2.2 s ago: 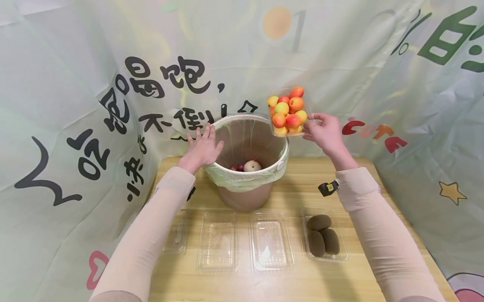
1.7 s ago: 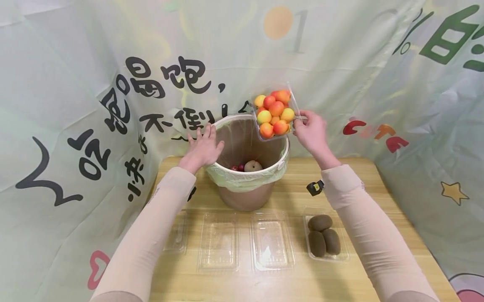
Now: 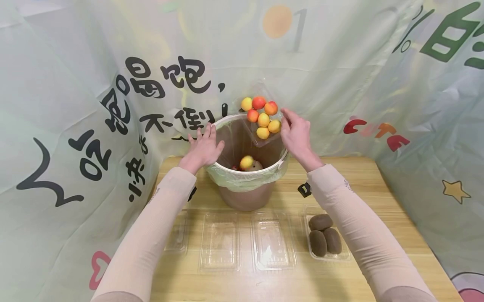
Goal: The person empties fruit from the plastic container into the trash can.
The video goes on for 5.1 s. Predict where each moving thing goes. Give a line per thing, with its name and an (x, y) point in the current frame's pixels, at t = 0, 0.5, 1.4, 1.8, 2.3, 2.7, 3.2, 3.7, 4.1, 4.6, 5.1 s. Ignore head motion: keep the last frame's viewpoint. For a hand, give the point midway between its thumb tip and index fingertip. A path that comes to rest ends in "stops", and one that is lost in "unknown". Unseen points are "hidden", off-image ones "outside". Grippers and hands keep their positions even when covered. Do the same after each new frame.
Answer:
bunch of small red and yellow fruits: (261, 116) (261, 114) (263, 128) (264, 123) (265, 123) (262, 137) (238, 166) stops
right hand: (287, 112) (288, 112) (285, 112) (285, 111) (284, 112) (283, 112) (284, 112) (284, 111) (287, 111) (289, 111) (297, 110)

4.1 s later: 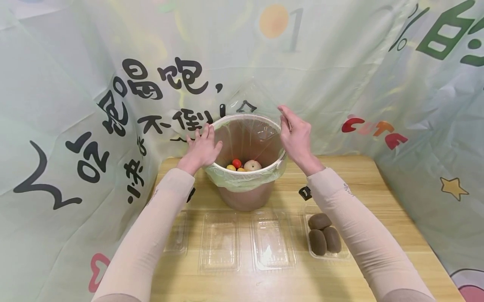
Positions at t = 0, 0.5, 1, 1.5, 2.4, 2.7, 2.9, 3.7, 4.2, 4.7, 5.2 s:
clear plastic container: (256, 110) (257, 109) (265, 107) (282, 100) (307, 113) (307, 121) (307, 128) (308, 150) (307, 163) (305, 174) (305, 177)
right hand: (285, 111) (286, 110) (294, 109) (310, 108) (333, 121) (333, 127) (332, 133) (330, 158) (330, 169) (328, 177) (328, 180)

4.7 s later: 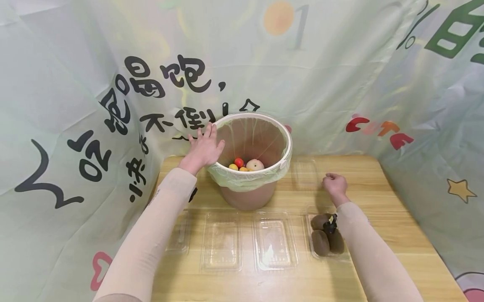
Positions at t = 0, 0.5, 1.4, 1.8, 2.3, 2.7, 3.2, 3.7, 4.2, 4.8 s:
clear plastic container: (327, 235) (327, 235) (327, 235) (327, 235) (327, 235) (327, 235) (327, 234) (327, 234) (328, 229) (330, 206)
bunch of three brown kiwis: (326, 235) (326, 235) (326, 235) (326, 235) (326, 235) (326, 235) (326, 235) (326, 234) (327, 228) (329, 205)
right hand: (332, 177) (332, 181) (335, 182) (346, 190) (352, 203) (348, 217) (344, 226) (343, 228) (347, 223) (352, 199)

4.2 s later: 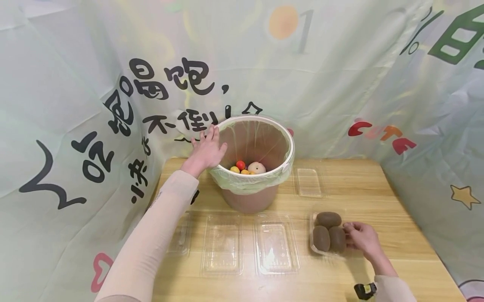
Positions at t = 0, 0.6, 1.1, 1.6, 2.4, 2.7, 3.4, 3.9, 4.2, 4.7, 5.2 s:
clear plastic container: (330, 233) (332, 210) (332, 187) (331, 167) (321, 142) (317, 134) (301, 127) (286, 125) (280, 121) (273, 120) (269, 121)
bunch of three brown kiwis: (329, 232) (331, 209) (332, 186) (330, 166) (321, 141) (316, 134) (300, 128) (286, 126) (280, 123) (273, 125) (272, 127)
right hand: (349, 227) (355, 203) (354, 182) (354, 166) (350, 140) (346, 133) (330, 127) (314, 122) (308, 115) (296, 110) (288, 105)

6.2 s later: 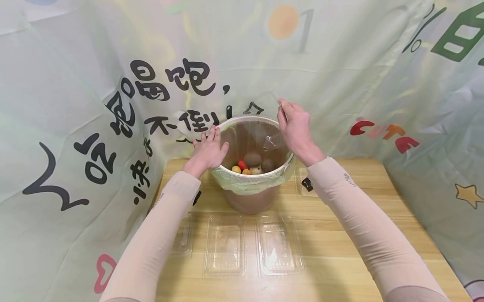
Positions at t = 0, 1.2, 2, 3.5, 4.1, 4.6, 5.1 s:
clear plastic container: (265, 125) (286, 110) (327, 121) (325, 212) (323, 227) stops
right hand: (283, 103) (311, 98) (356, 109) (347, 205) (346, 221) (345, 222) (347, 211)

